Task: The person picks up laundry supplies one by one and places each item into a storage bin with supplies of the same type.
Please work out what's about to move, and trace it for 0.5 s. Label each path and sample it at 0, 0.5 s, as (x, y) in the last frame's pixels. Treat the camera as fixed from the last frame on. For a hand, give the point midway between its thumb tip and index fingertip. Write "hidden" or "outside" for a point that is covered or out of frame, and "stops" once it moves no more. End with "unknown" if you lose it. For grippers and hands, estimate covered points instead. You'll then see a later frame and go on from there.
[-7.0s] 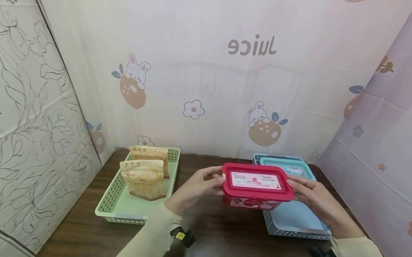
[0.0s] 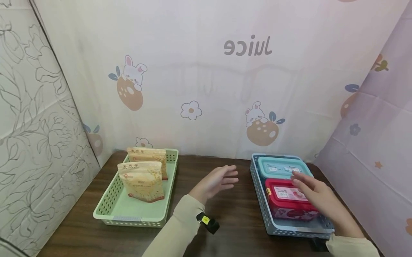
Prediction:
left hand: (241, 169) (225, 164)
right hand: (300, 178) (271, 172)

